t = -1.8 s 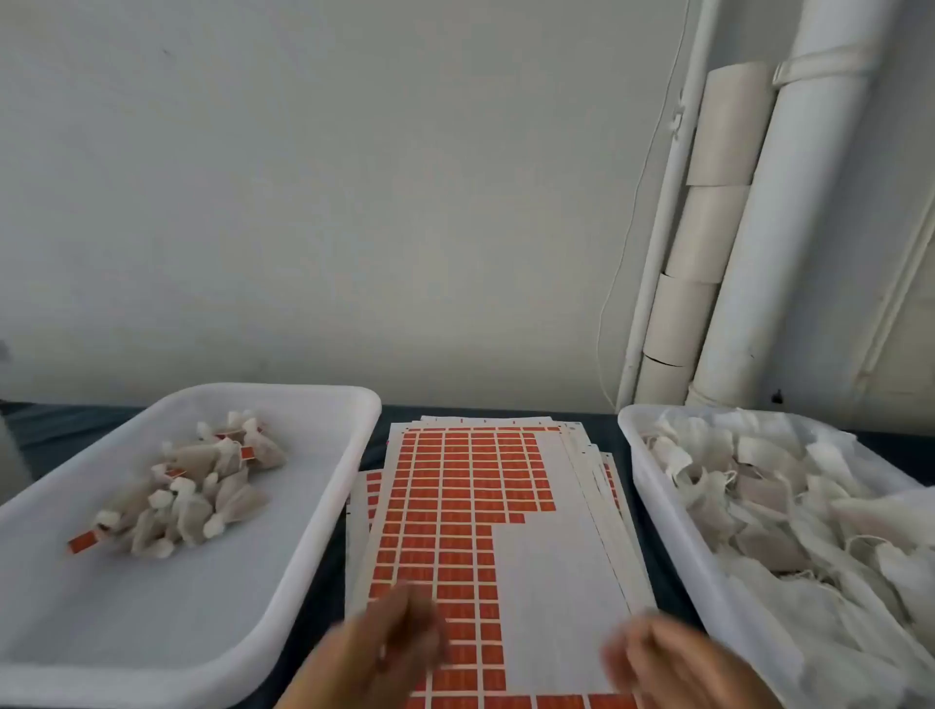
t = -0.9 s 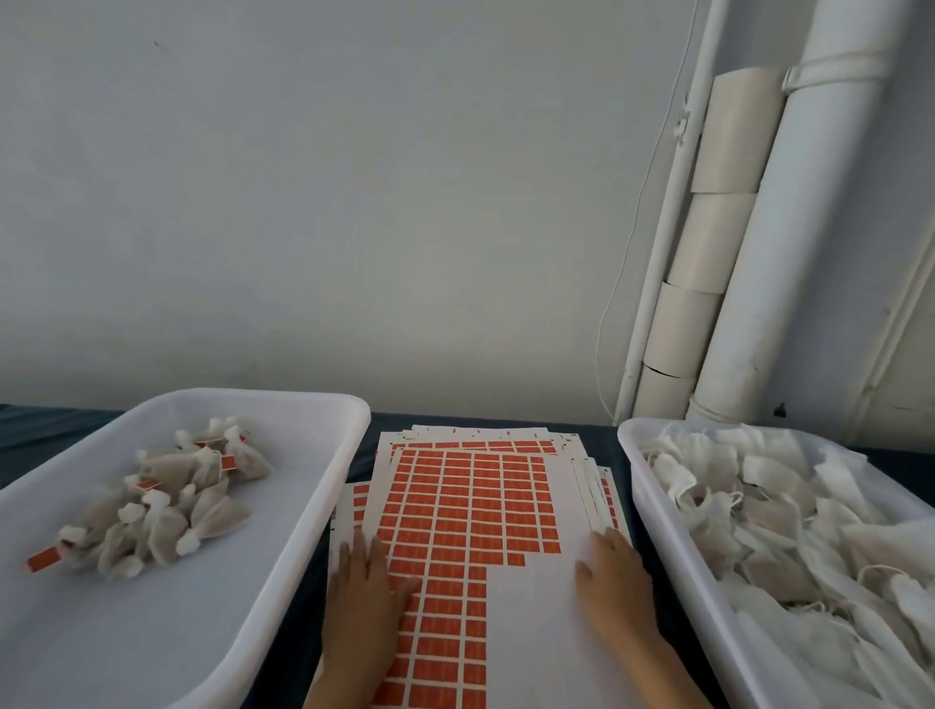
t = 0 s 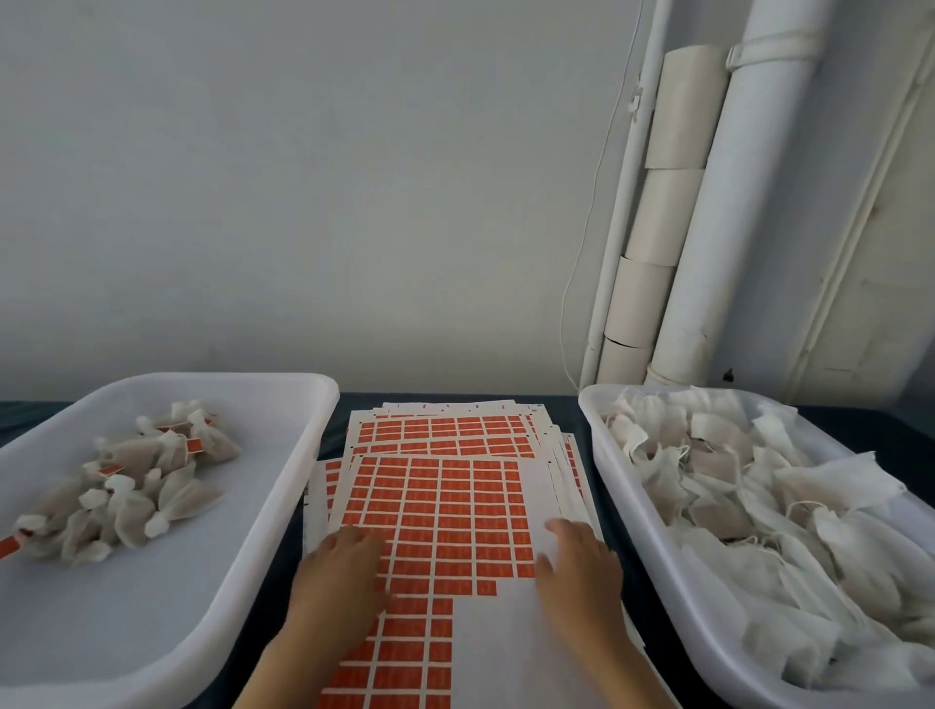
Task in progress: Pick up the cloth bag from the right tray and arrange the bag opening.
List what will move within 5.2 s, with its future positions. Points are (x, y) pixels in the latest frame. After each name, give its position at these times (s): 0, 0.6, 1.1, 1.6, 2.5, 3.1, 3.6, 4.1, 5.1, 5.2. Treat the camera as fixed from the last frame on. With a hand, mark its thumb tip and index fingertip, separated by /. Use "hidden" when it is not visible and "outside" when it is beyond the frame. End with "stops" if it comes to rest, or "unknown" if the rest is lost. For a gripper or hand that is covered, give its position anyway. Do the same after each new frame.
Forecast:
white drawstring cloth bag: hidden hidden (635, 419) (576, 394) (476, 496) (471, 504) (460, 504) (432, 503) (465, 512) (465, 507)
left hand: (407, 578)/(394, 528) (503, 479)/(506, 469) (583, 442)/(580, 419) (595, 379)/(572, 379) (488, 471)/(484, 474) (494, 472)/(491, 477) (469, 473)/(468, 478) (434, 467)/(446, 484) (461, 485)/(465, 468) (459, 483)/(455, 461)
right hand: (526, 541)/(539, 515) (612, 421)/(601, 418) (640, 419)/(648, 428) (571, 359)/(578, 363) (500, 466)/(497, 463) (489, 479)/(487, 474) (495, 482)/(502, 489) (465, 472)/(468, 475) (475, 492)/(474, 478) (483, 491)/(481, 487)

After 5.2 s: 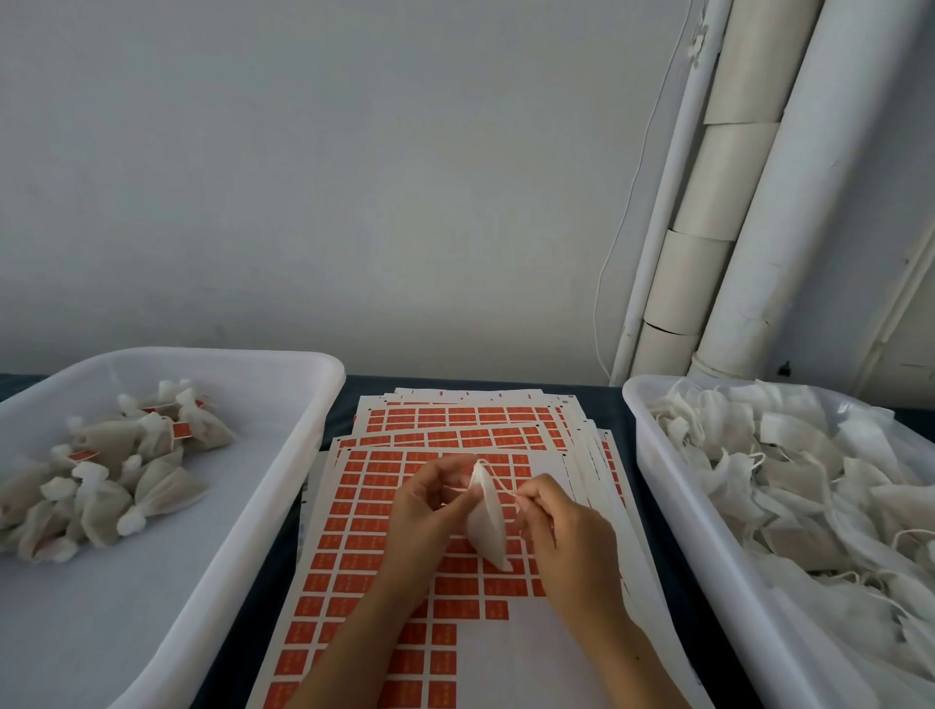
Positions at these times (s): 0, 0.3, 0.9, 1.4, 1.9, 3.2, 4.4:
white drawstring cloth bag: (486, 517) (498, 530) (502, 547) (491, 530) (504, 533) (489, 544) (492, 539)
left hand: (479, 488)/(476, 461) (498, 504)/(507, 504) (511, 503)/(518, 509) (489, 500)/(475, 497) (512, 506)/(504, 486) (490, 498)/(499, 498) (511, 508)/(508, 512)

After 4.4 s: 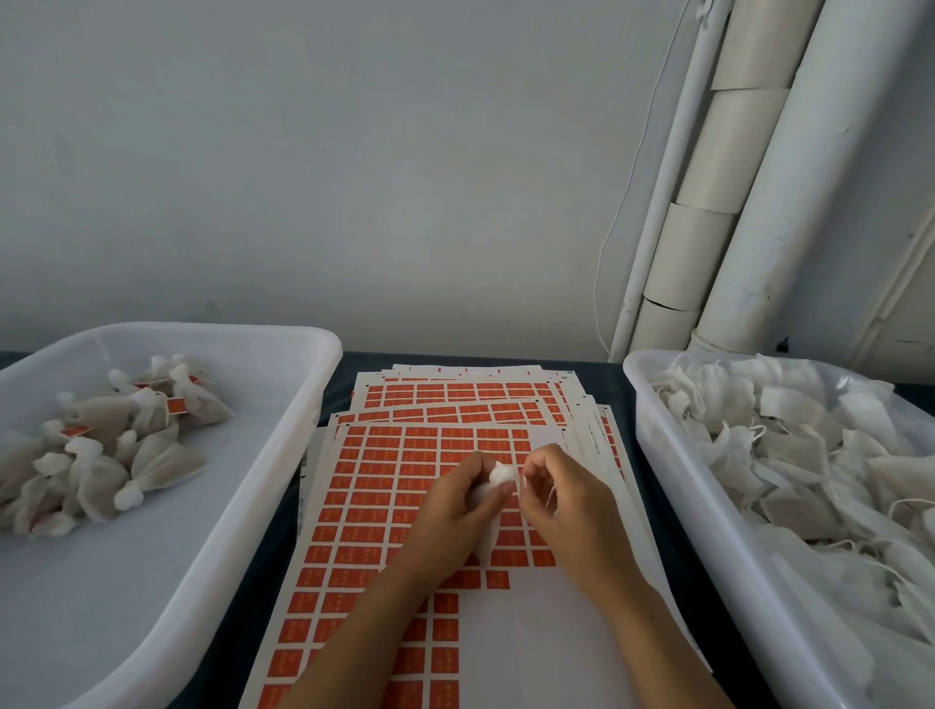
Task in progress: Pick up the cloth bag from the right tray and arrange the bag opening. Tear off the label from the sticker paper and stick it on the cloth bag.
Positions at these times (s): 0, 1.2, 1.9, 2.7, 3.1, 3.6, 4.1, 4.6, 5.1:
left hand: (511, 481)/(509, 485) (495, 466)/(499, 496) (493, 468)/(496, 499) stops
right hand: (506, 486)/(516, 477) (524, 477)/(536, 484) (529, 562)/(518, 524) (569, 637)/(549, 578) (570, 643)/(541, 580) (570, 631)/(555, 579) (545, 568)/(513, 522) (541, 567)/(530, 526) (543, 572)/(519, 522)

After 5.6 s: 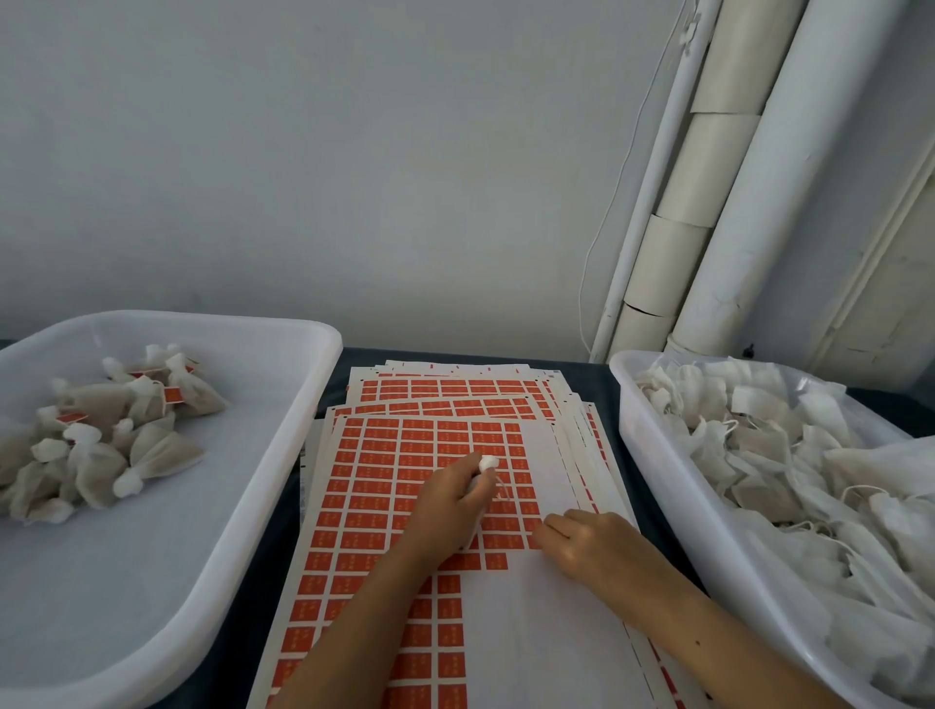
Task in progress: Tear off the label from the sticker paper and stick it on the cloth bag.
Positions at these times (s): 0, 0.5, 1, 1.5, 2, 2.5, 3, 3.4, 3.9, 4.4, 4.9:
white drawstring cloth bag: (482, 497) (478, 497) (461, 496) (454, 504) (468, 511) (479, 520) (482, 522) (482, 522) (485, 523) (480, 525) (487, 515)
red sticker label: (526, 541) (525, 540) (534, 478) (511, 418) (517, 424) (501, 451) (501, 457) (502, 456) (502, 458) (499, 460) (513, 447)
left hand: (492, 461)/(495, 490) (487, 458)/(492, 489) (472, 441)/(483, 465) (472, 439)/(473, 444) (470, 446)/(489, 448) (498, 459)/(513, 431) (503, 464)/(517, 430) (506, 467)/(522, 432) (514, 460)/(526, 433) (499, 459)/(518, 438) (492, 429)/(508, 418)
right hand: (551, 597)/(529, 545) (521, 508)/(522, 518) (537, 461)/(546, 431) (526, 416)/(527, 415) (538, 428)/(529, 424) (516, 439)/(516, 441) (511, 445)/(515, 448) (510, 445)/(518, 449) (510, 448)/(517, 451) (501, 448)/(517, 435) (507, 442)/(509, 434)

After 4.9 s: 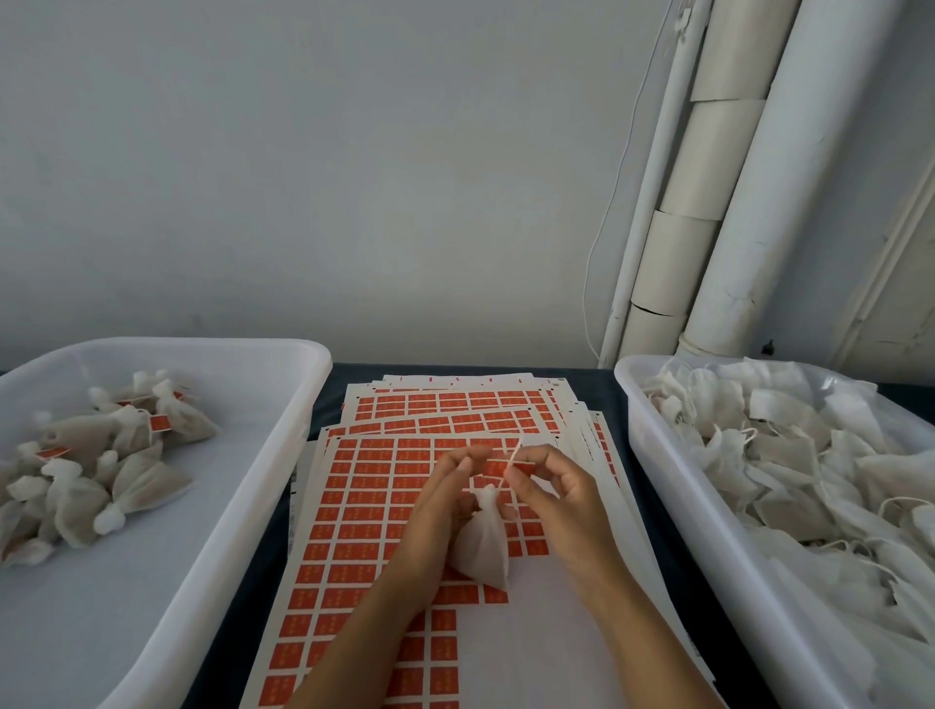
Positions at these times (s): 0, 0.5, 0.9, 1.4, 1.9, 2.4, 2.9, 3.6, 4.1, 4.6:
white drawstring cloth bag: (482, 544) (485, 548) (484, 549) (474, 552) (469, 553) stops
red sticker label: (508, 468) (505, 481) (505, 477) (508, 487) (502, 480) (499, 478) (504, 483) (508, 488) (505, 488) (498, 480)
left hand: (484, 450)/(501, 437) (495, 473)/(512, 502) (499, 478)/(508, 494) (500, 480)/(504, 489) (496, 477)/(504, 494) (500, 484)/(504, 498) (497, 486)/(501, 493) stops
right hand: (502, 462)/(505, 453) (501, 471)/(494, 453) (510, 464)/(511, 449) (507, 472)/(506, 459) (535, 452)/(511, 445) (507, 484)/(508, 481) (508, 475)/(507, 480) (504, 476)/(509, 485) (503, 477)/(507, 486) (500, 472)/(523, 443)

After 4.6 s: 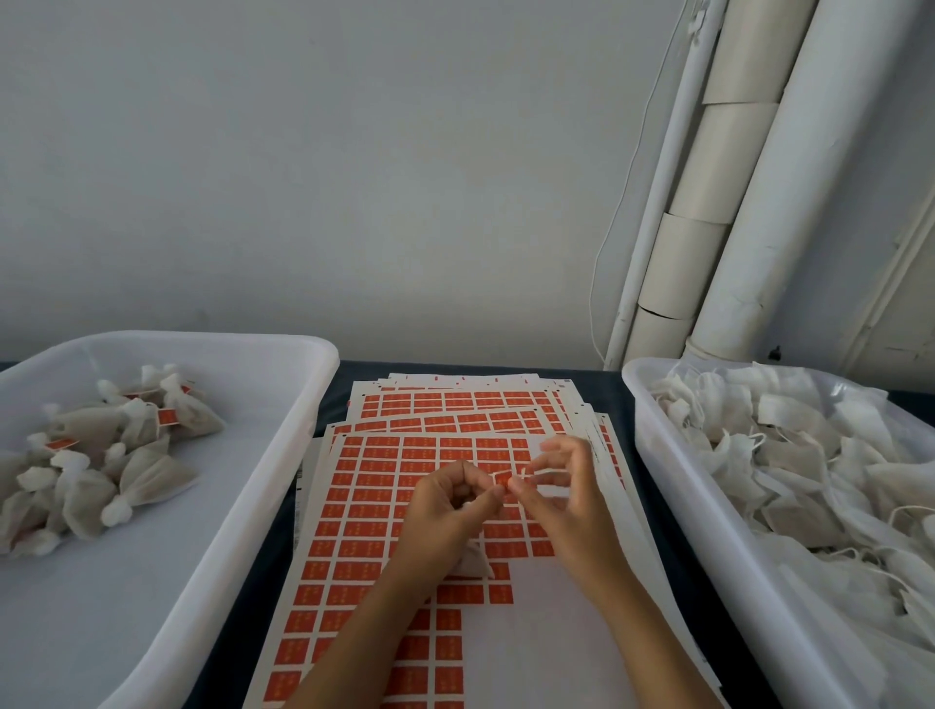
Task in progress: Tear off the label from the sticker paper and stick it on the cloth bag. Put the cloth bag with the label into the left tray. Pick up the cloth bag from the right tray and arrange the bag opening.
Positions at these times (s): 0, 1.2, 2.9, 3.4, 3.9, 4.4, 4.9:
white drawstring cloth bag: (472, 556) (474, 540) (270, 429) stops
red sticker label: (504, 481) (517, 478) (267, 429) stops
white drawstring cloth bag: hidden hidden hidden hidden (732, 432) (606, 385) (505, 472)
left hand: (506, 487)/(503, 499) (483, 549)/(485, 524) (415, 406)/(412, 391) (624, 421)/(633, 413) (691, 441)/(669, 409) (596, 380)/(598, 383) (506, 450)/(513, 448)
right hand: (507, 473)/(530, 444) (517, 472)/(497, 495) (519, 398)/(499, 396) (674, 395)/(653, 381) (748, 426)/(751, 417) (629, 394)/(624, 370) (527, 451)/(520, 448)

